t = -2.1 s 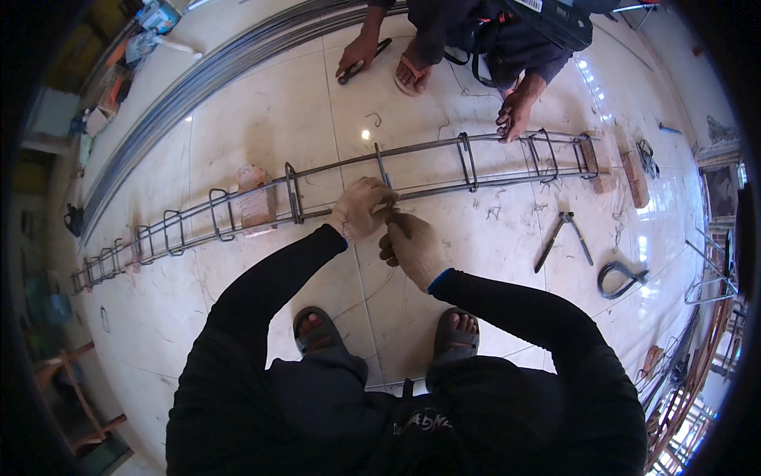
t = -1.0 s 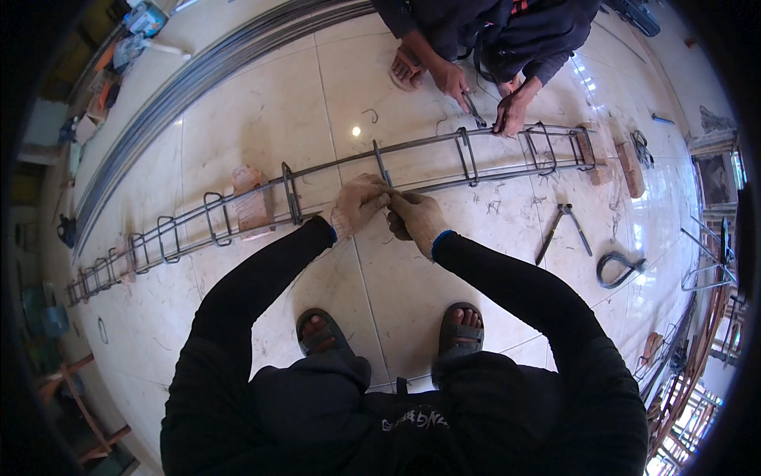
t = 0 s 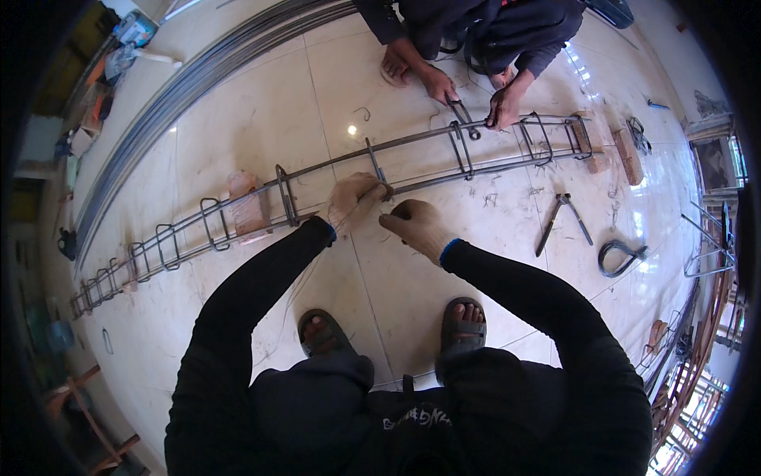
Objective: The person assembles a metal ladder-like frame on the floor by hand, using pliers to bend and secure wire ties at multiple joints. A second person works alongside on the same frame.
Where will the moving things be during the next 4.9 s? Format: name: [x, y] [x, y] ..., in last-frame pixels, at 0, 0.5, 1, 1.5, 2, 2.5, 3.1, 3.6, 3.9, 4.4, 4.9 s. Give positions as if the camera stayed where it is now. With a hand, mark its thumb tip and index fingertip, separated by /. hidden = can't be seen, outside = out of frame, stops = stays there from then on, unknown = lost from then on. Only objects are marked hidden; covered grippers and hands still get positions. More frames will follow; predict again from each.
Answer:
thin tie wire: [366, 205] [371, 204] [367, 206] [356, 207] [352, 210] [344, 206] [351, 205] [352, 193] [348, 197] [354, 191] [329, 192]
left hand: [380, 190]/[387, 191] [385, 189]/[387, 188] [384, 188]/[387, 188] [373, 189]/[372, 188] [372, 193]/[375, 190] [370, 182]/[371, 183] [370, 177]/[369, 184] [383, 181]/[381, 186] [376, 186]/[372, 186] [373, 196]/[367, 190] [316, 182]/[312, 184]
right hand: [385, 220]/[396, 223] [377, 219]/[390, 221] [396, 194]/[389, 205] [391, 203]/[391, 205] [402, 190]/[399, 187] [395, 194]/[396, 193] [397, 193]/[396, 192] [398, 194]/[400, 194] [397, 197]/[397, 193] [383, 194]/[381, 190] [381, 195]/[379, 190]

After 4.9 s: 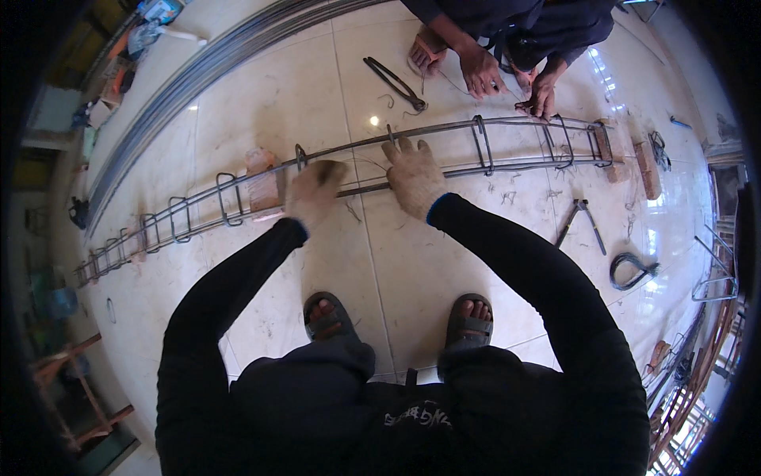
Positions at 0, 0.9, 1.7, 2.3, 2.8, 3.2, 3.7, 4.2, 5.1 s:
thin tie wire: [350, 176] [370, 169] [382, 188] [379, 197] [395, 213] [385, 206] [398, 214] [413, 262] [388, 270]
left hand: [338, 165]/[333, 167] [345, 386]/[372, 346] [408, 212]/[400, 195] [398, 200]/[386, 195] [417, 227]/[412, 232] [399, 232]/[391, 234] [410, 236]/[403, 235] [426, 319]/[426, 330] [277, 343]/[272, 346]
right hand: [401, 183]/[400, 178] [395, 183]/[394, 182] [399, 188]/[396, 182] [395, 187]/[396, 181] [392, 184]/[393, 183] [407, 179]/[409, 177] [401, 190]/[411, 190] [405, 202]/[405, 185] [382, 253]/[401, 255]

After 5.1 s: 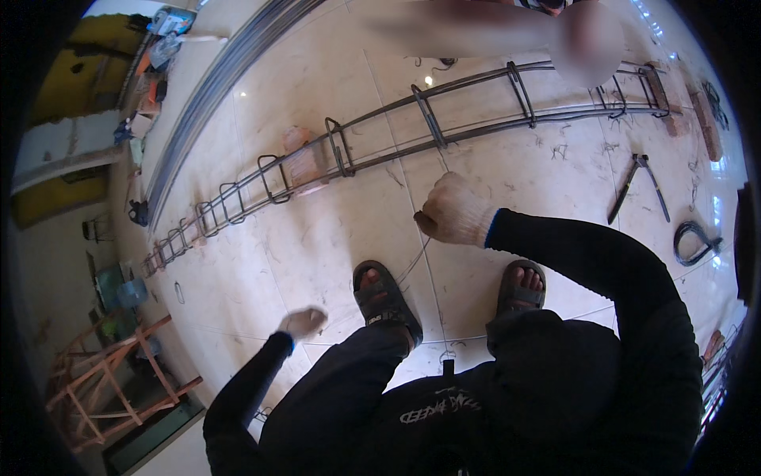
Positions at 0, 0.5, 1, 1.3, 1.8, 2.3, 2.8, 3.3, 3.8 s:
thin tie wire: [428, 236] [425, 212] [410, 189] [411, 193] [440, 184] [496, 218] [511, 200] [487, 228] [469, 224]
left hand: [327, 312]/[325, 314] [442, 146]/[449, 162] [432, 155]/[432, 162] [430, 148]/[427, 157] [443, 180]/[451, 195] [441, 150]/[451, 152] [439, 149]/[445, 155] [437, 142]/[441, 153] [449, 151]/[457, 157]
right hand: [419, 218]/[441, 218] [413, 221]/[433, 220] [453, 139]/[459, 141] [445, 150]/[447, 154] [432, 166]/[428, 172] [442, 156]/[445, 161] [462, 123]/[471, 131] [458, 178]/[455, 184] [455, 181]/[463, 189]

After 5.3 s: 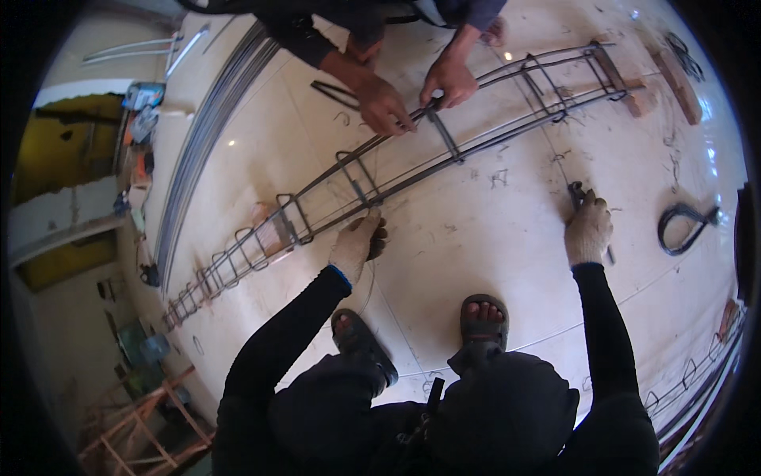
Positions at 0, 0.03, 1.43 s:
black pincer pliers: [587, 218] [584, 217] [388, 248]
left hand: [371, 211]/[378, 227] [371, 215]/[380, 231] [377, 296]/[387, 306]
right hand: [578, 203]/[583, 194] [578, 208]/[581, 200] [442, 281]/[427, 240]

